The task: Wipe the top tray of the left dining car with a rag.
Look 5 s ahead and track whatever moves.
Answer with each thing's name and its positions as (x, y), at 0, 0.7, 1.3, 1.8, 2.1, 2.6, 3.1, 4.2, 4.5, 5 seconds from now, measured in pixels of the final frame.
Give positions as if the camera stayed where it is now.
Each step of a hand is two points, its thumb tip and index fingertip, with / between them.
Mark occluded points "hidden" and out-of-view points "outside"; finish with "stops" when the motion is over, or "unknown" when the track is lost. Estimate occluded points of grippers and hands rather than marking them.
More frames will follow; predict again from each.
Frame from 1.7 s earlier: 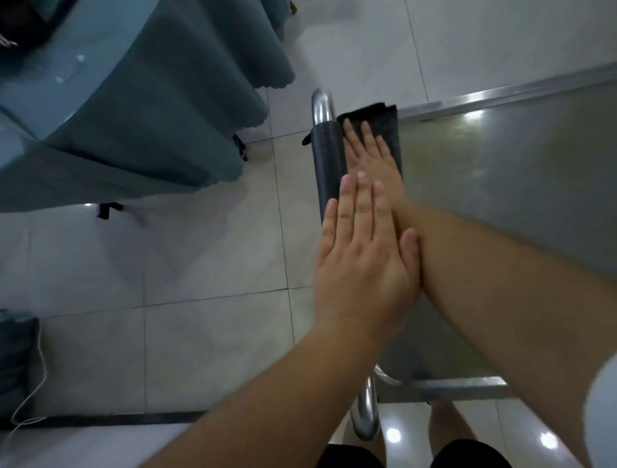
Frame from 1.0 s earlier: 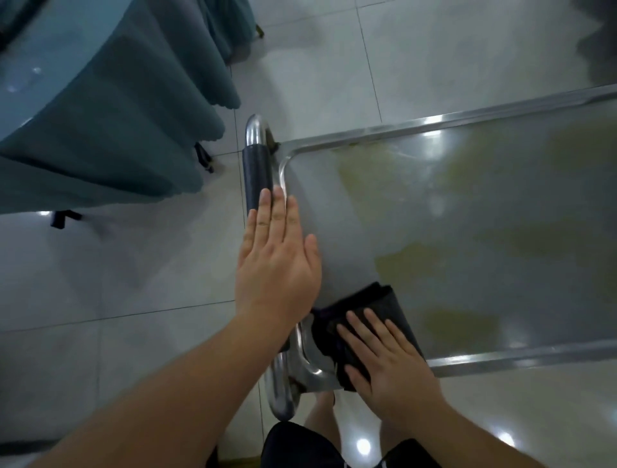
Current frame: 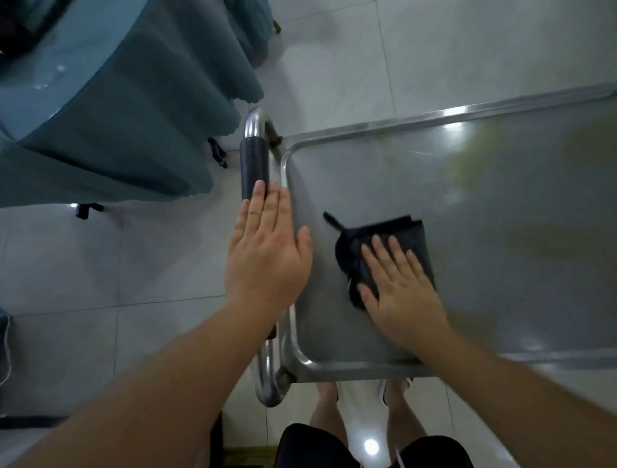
dark folded rag: (385, 259) (393, 156) (439, 264) (466, 200) (453, 133) (510, 311) (505, 143) (364, 319) (303, 324) (566, 228)
left hand: (302, 225)/(277, 185) (300, 223)/(275, 187) (296, 219)/(275, 185) (297, 221)/(274, 186) (294, 221)/(272, 186) (296, 220)/(273, 187) (295, 223)/(274, 187) (291, 218)/(273, 183) stops
right hand: (364, 285)/(371, 248) (371, 173)/(378, 146) (419, 290)/(422, 250) (446, 224)/(447, 192) (430, 147)/(436, 120) (496, 342)/(489, 299) (490, 155)/(488, 130) (347, 345)/(352, 305) (291, 353)/(283, 315) (530, 228)/(554, 209)

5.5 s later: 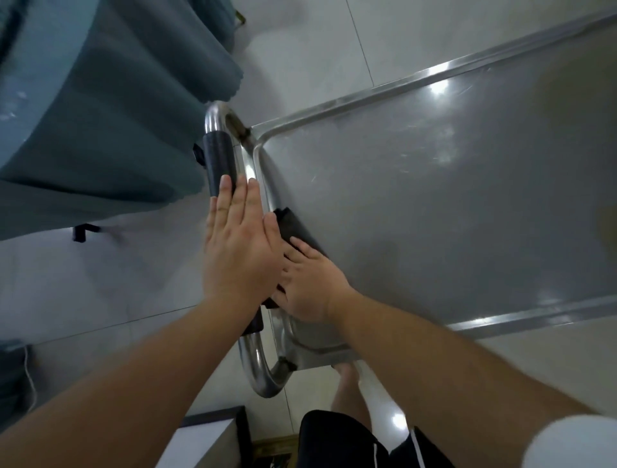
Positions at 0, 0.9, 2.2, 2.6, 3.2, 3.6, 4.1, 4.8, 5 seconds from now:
dark folded rag: (289, 253) (297, 206) (321, 164) (484, 70) (292, 178) (352, 295) (367, 294) (536, 244) (585, 234)
left hand: (265, 210)/(245, 177) (267, 214)/(245, 180) (267, 215)/(251, 183) (266, 214)/(251, 184) (263, 210)/(250, 183) (263, 207)/(249, 180) (276, 211)/(264, 180) (411, 231)/(395, 200) (480, 230)/(454, 203)
right hand: (266, 287)/(256, 253) (276, 231)/(279, 197) (314, 196)/(305, 166) (443, 73)/(468, 53) (268, 195)/(266, 172) (333, 326)/(321, 291) (343, 313)/(337, 275) (508, 262)/(506, 221) (561, 252)/(553, 212)

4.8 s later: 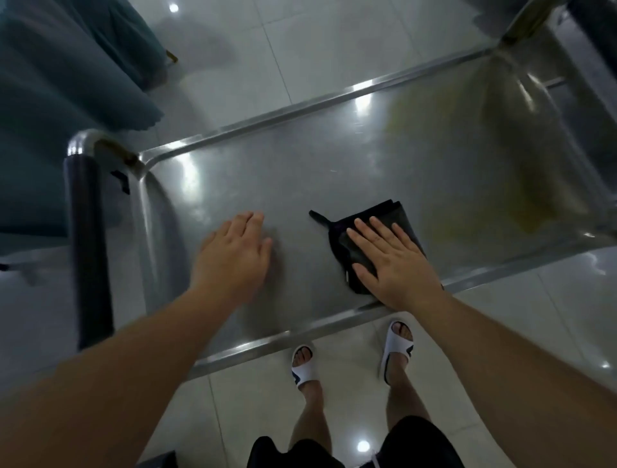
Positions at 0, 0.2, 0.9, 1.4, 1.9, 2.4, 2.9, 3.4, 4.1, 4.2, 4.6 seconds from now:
dark folded rag: (376, 245) (411, 234) (559, 183) (403, 201) (534, 128) (358, 155) (506, 77) (320, 123) (490, 64) (497, 70) (554, 160)
left hand: (265, 239)/(257, 213) (325, 235)/(309, 214) (337, 217)/(316, 195) (329, 219)/(305, 199) (330, 220)/(305, 200) (330, 220)/(305, 199) (330, 222)/(305, 201) (331, 221)/(307, 200) stops
right hand: (357, 262)/(355, 227) (395, 250)/(390, 218) (544, 189)/(542, 160) (378, 210)/(382, 179) (511, 135)/(511, 111) (339, 166)/(337, 139) (482, 77)/(493, 60) (308, 139)/(294, 118) (476, 66)/(479, 43) (483, 74)/(489, 52) (537, 167)/(553, 139)

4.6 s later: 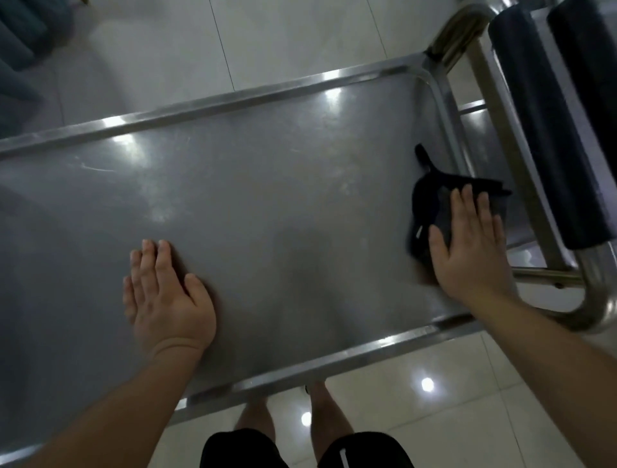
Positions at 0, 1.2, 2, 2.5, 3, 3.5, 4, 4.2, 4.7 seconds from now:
dark folded rag: (457, 222) (374, 170) (291, 108) (298, 252) (255, 208) (218, 172) (228, 347) (208, 287) (164, 168)
left hand: (187, 277)/(156, 245) (188, 276)/(157, 245) (189, 276)/(158, 244) (189, 277)/(158, 246) (188, 277)/(157, 245) (185, 275)/(152, 240) (72, 290)/(50, 257) (76, 292)/(52, 255) (80, 293)/(53, 256)
right hand: (437, 228)/(461, 194) (353, 187)/(363, 147) (264, 118)/(277, 77) (279, 276)/(287, 228) (234, 230)/(239, 187) (193, 189)/(205, 149) (208, 380)/(212, 328) (187, 313)/(192, 266) (129, 184)/(159, 144)

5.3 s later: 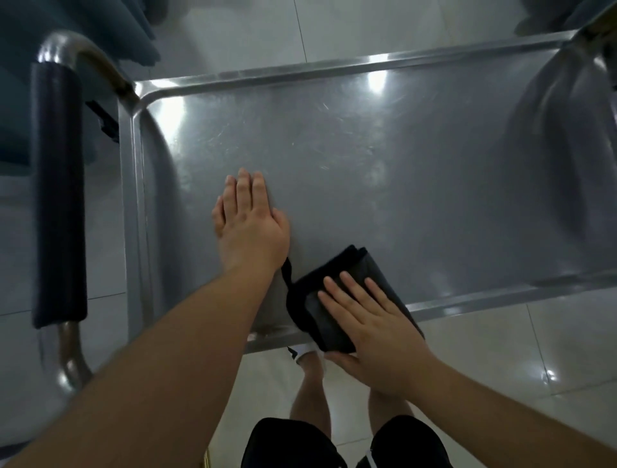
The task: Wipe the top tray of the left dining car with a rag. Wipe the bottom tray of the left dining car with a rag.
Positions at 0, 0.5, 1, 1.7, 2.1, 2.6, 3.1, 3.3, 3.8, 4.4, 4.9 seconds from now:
dark folded rag: (348, 301) (363, 320) (405, 413) outside (270, 435) (251, 327) (222, 296) (226, 301) (247, 244) (221, 235) (217, 294)
left hand: (270, 210)/(252, 175) (286, 305)/(268, 265) outside/(330, 415) outside outside/(197, 443) (207, 359)/(183, 347) (190, 320)/(199, 323) (190, 322)/(201, 326) (191, 321)/(195, 330) stops
right hand: (325, 349)/(324, 291) (357, 346)/(327, 316) (433, 440)/(420, 408) outside/(318, 457) (282, 455)/(283, 430) (253, 339)/(258, 326) (206, 312)/(198, 293) (216, 319)/(206, 299) (225, 255)/(231, 230) (202, 248)/(201, 224) (205, 317)/(190, 300)

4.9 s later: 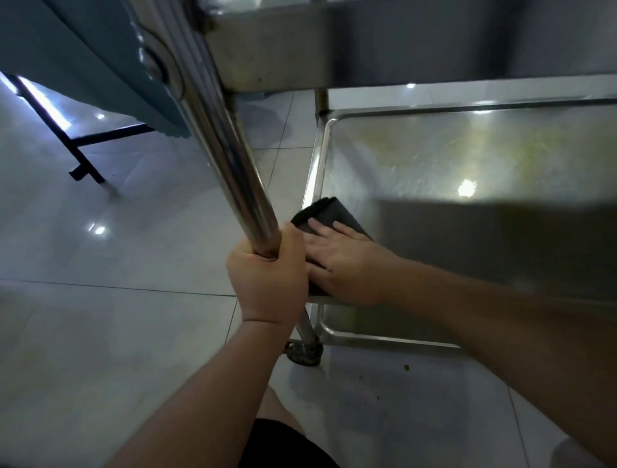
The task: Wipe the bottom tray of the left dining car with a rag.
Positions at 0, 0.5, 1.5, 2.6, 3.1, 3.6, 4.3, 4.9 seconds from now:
dark folded rag: (327, 234) (343, 195) (452, 275) outside outside outside outside outside
left hand: (285, 228)/(286, 261) (285, 228)/(278, 257) (302, 280)/(254, 283) outside outside outside outside outside
right hand: (296, 264)/(280, 237) (314, 203)/(318, 181) (433, 314)/(415, 272) outside outside outside outside (586, 197)/(591, 174)

